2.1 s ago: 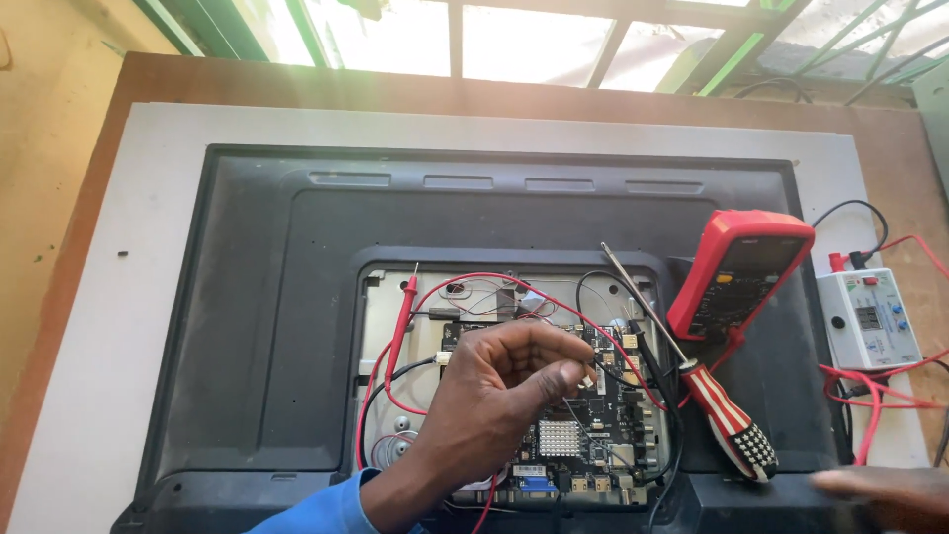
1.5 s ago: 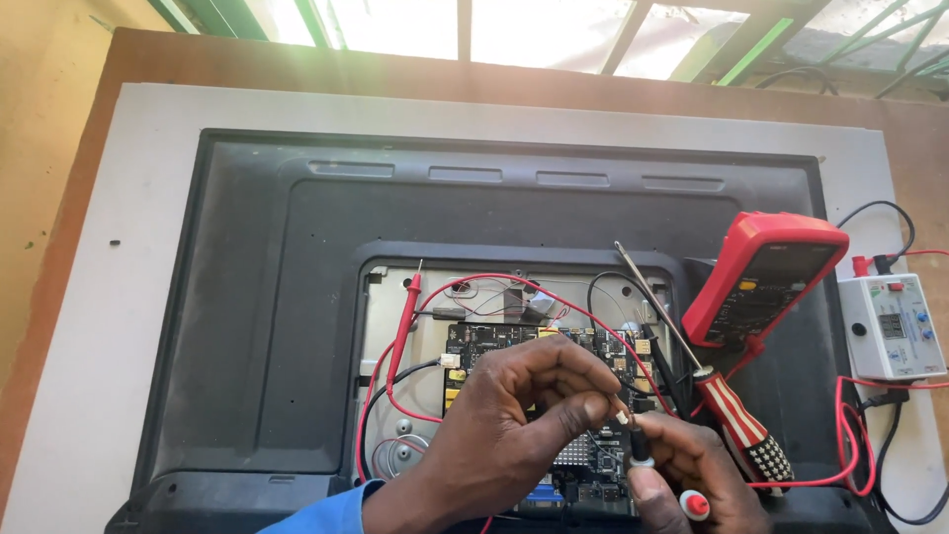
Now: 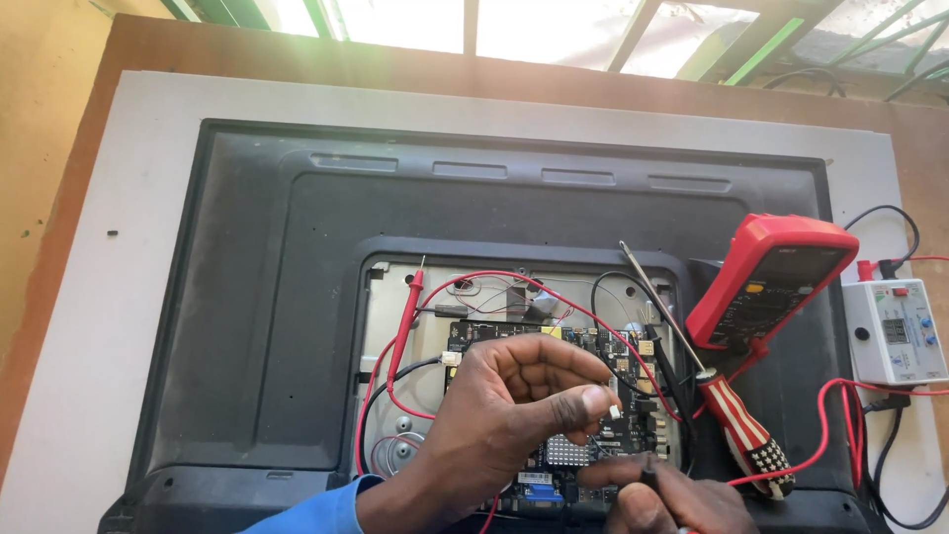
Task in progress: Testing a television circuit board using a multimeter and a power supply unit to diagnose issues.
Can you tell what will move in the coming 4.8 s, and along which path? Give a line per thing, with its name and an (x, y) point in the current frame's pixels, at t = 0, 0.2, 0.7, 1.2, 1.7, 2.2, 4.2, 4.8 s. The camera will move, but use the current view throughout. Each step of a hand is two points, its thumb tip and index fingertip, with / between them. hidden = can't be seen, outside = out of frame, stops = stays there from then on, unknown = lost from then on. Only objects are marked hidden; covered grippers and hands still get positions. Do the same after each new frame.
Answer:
small white wire connector: (614, 411) (615, 413) (616, 416) (612, 421) hidden hidden (613, 430) (589, 382)
grey test probe with black tip: (649, 478) (625, 465) (627, 462) (618, 463) (614, 454) (610, 451) hidden (594, 447)
grey test probe with red tip: (688, 530) (678, 521) (682, 519) (669, 516) (666, 512) (653, 510) hidden (643, 490)
left hand: (610, 398)/(608, 382) (610, 399)/(609, 385) (613, 402)/(608, 386) (614, 405)/(609, 394) (612, 406)/(602, 395) (609, 409)/(600, 398) (615, 425)/(613, 437) (587, 385)/(589, 391)
right hand: (637, 476)/(585, 480) (615, 471)/(574, 515) (614, 470)/(581, 517) (608, 476)/(583, 519) (607, 465)/(581, 520) (593, 461)/(581, 505) unknown

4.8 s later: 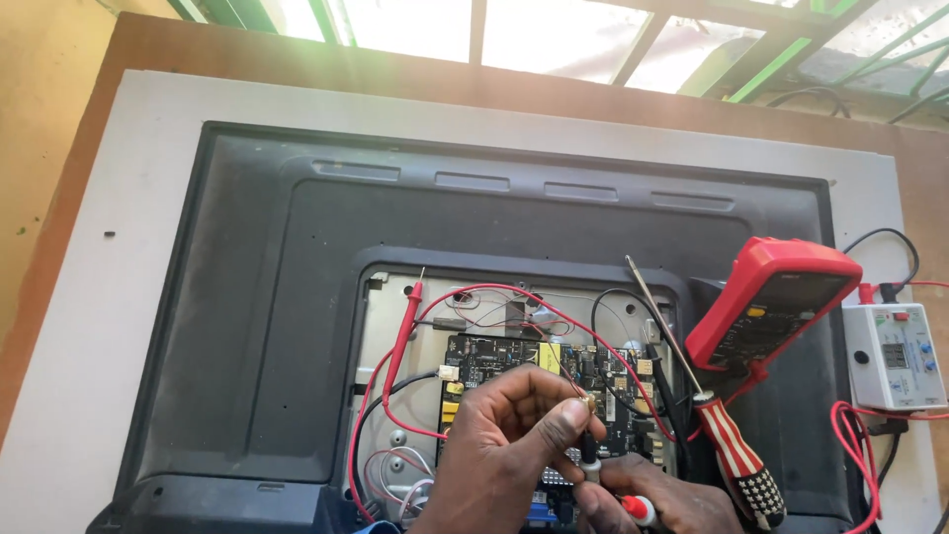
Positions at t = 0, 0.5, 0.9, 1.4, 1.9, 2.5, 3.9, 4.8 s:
small white wire connector: (589, 403) hidden hidden hidden (611, 395) (602, 419) (619, 451) (621, 457)
grey test probe with black tip: (590, 464) (595, 452) (586, 448) (586, 451) (604, 482) (590, 504) hidden hidden
grey test probe with red tip: (639, 510) (653, 515) (649, 518) (650, 520) (660, 504) (815, 446) (715, 326) (703, 334)
left hand: (586, 406)/(588, 412) (592, 375)/(591, 406) (584, 377)/(581, 410) (585, 379)/(584, 412) (608, 424)/(609, 393) (601, 446)/(598, 420) (622, 469)/(619, 448) (622, 474)/(619, 456)
right hand: (590, 492)/(591, 492) (598, 474)/(578, 488) (587, 472)/(571, 486) (585, 469)/(570, 480) (609, 473)/(587, 481) (767, 528)/(739, 414) (677, 390)/(727, 343) (665, 394)/(717, 347)

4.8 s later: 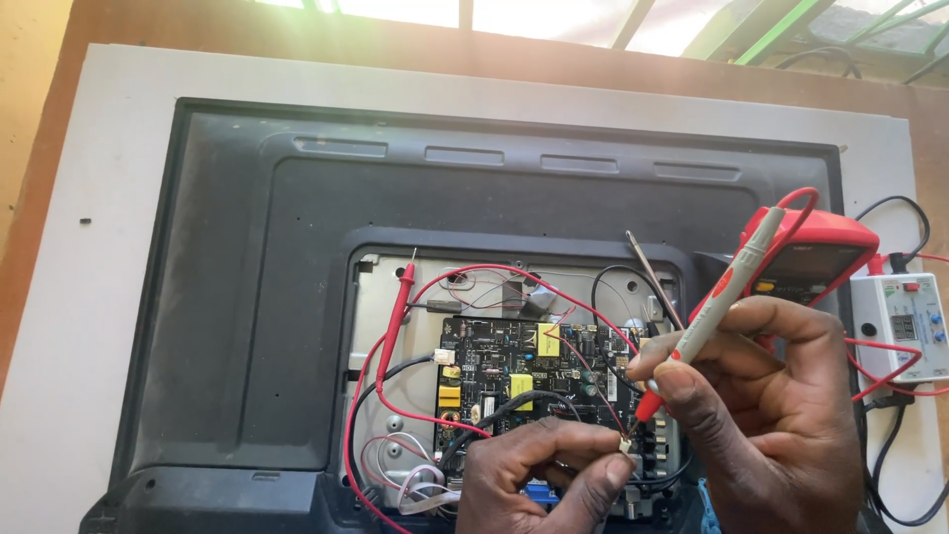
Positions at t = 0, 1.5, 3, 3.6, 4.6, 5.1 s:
grey test probe with black tip: hidden hidden (609, 492) (591, 487) (580, 484) (580, 484)
grey test probe with red tip: (712, 313) (688, 339) (720, 339) (668, 330) stops
left hand: (625, 459)/(622, 441) (619, 453)/(623, 450) (627, 511)/(634, 483) (610, 509)/(609, 465) (595, 503)/(594, 454) (595, 501)/(592, 455)
right hand: (671, 377)/(725, 326) (640, 380)/(651, 341) (649, 370)/(658, 342) (761, 376)/(732, 356) (910, 383)/(921, 293) (859, 307)/(898, 257)

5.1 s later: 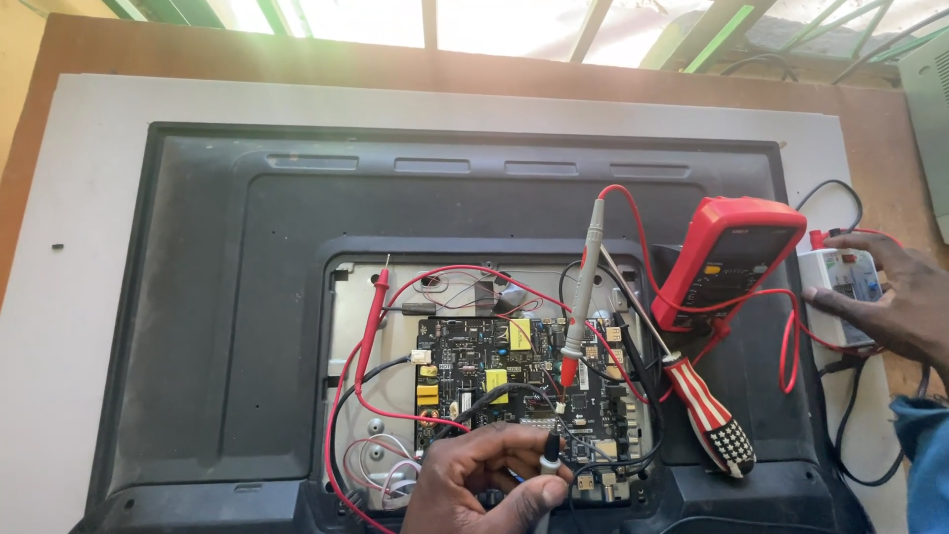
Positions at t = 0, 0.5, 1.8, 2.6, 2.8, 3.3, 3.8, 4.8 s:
white power supply tester box: (841, 297) (846, 280) (901, 431) (792, 352) (784, 343) hidden hidden (774, 337)
red digital multimeter: (727, 266) (727, 266) (727, 266) (727, 266) (727, 266) (720, 250) (637, 136) (638, 147)
right hand: (804, 290)/(835, 242) (849, 340)/(859, 256) (847, 418)/(930, 368) (756, 362)/(800, 342) (743, 345)/(798, 309) (650, 261)/(776, 205) (581, 146)/(681, 101) (769, 369)/(833, 288)

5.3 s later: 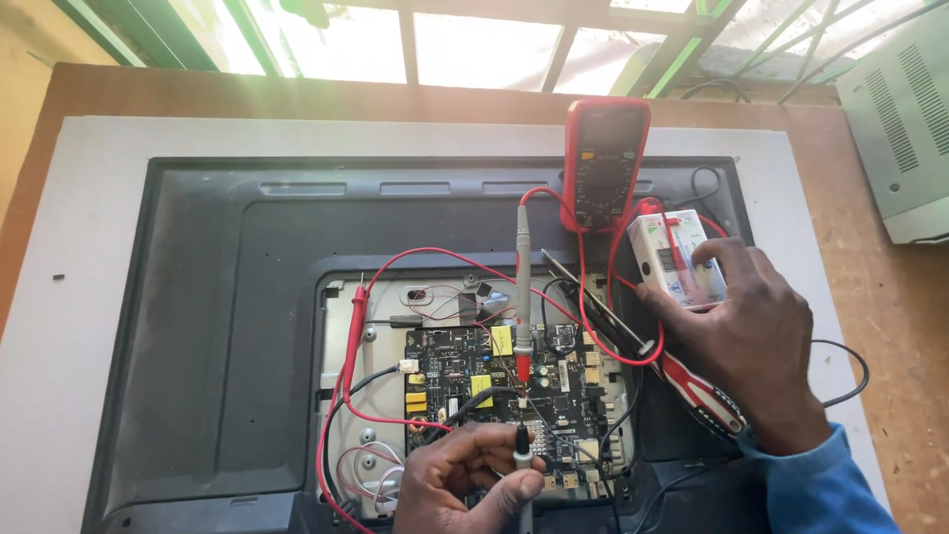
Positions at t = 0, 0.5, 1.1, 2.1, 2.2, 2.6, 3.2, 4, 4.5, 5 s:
white power supply tester box: (678, 263) (673, 271) (673, 276) (666, 280) stops
left hand: (543, 471)/(535, 441) (540, 472)/(533, 440) (540, 472)/(535, 437) (540, 475)/(534, 438) (542, 474)/(535, 441) (546, 488)/(537, 448) (529, 476)/(525, 441) (524, 468)/(525, 434) (529, 476)/(528, 433) (534, 464)/(534, 429)
right hand: (644, 290)/(697, 267) (707, 344)/(693, 270) (704, 342)/(693, 278) (704, 350)/(697, 294) (706, 353)/(697, 289) (703, 356)/(696, 294) (680, 332)/(672, 301) (656, 313)/(656, 289) stops

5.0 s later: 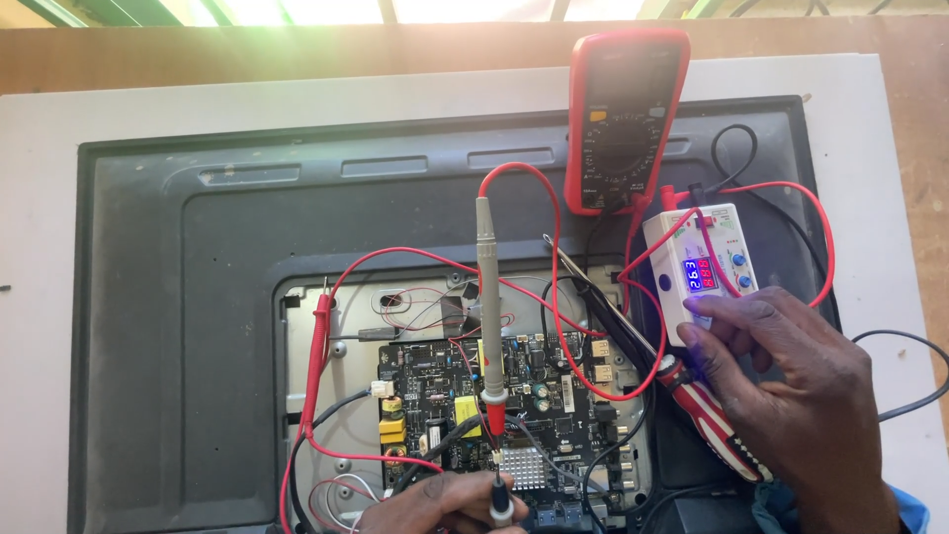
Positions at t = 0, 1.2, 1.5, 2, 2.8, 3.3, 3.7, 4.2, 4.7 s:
left hand: (524, 527)/(524, 484) outside/(519, 488) outside/(514, 484) outside/(516, 491) outside/(526, 491) outside/(525, 492) outside/(522, 488) outside/(523, 492) outside/(522, 495)
right hand: (686, 331)/(691, 303) (695, 328)/(704, 321) (754, 307)/(764, 321) (752, 307)/(763, 315) (747, 303)/(751, 294) (745, 305)/(751, 293) (742, 304)/(747, 298) (734, 305)/(745, 297) (732, 308)/(741, 296)

